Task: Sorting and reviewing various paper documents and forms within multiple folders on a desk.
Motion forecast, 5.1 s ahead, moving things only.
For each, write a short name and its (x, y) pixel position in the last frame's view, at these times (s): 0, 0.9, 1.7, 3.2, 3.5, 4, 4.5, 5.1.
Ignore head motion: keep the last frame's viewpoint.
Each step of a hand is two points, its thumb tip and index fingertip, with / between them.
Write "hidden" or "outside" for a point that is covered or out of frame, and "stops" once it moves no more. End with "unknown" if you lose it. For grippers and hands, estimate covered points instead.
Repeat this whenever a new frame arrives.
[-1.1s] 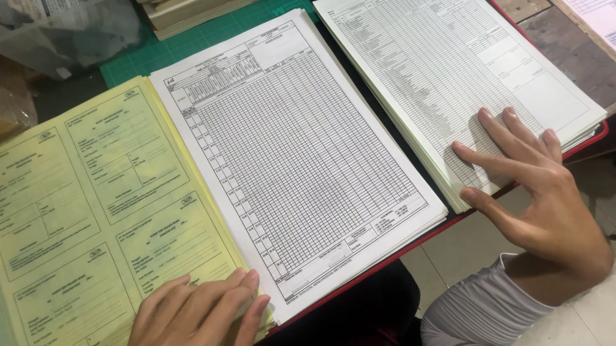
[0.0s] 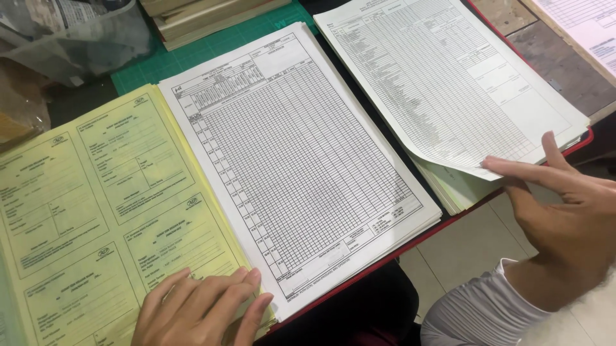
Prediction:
white printed checklist sheet: (445, 77) (452, 79) (456, 79) (270, 176) (269, 178) (277, 177) (281, 177) (284, 168)
left hand: (268, 293)/(255, 292) (271, 301)/(259, 278) (273, 303)/(257, 284) (243, 328)/(254, 321) (242, 324)/(251, 323) (301, 340)/(269, 302) (288, 332)/(274, 304) (296, 327)/(275, 297)
right hand: (518, 161)/(507, 152) (508, 175)/(503, 171) (568, 170)/(539, 173) (327, 293)/(311, 296) (307, 325)/(296, 301) (302, 310)/(295, 290) (302, 330)/(279, 283) (287, 297)/(276, 252)

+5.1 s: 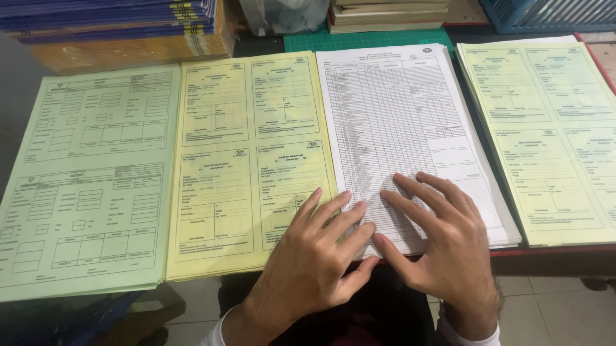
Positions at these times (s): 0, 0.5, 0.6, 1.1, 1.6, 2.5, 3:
left hand: (375, 258)/(369, 227) (381, 262)/(373, 220) (382, 260)/(372, 222) (381, 242)/(369, 230) (375, 276)/(375, 219) (419, 112)/(432, 78) (430, 114)/(425, 65)
right hand: (373, 235)/(382, 195) (384, 210)/(378, 161) (388, 203)/(380, 153) (383, 239)/(370, 183) (376, 210)/(383, 151) (376, 213)/(401, 146) (387, 253)/(397, 179)

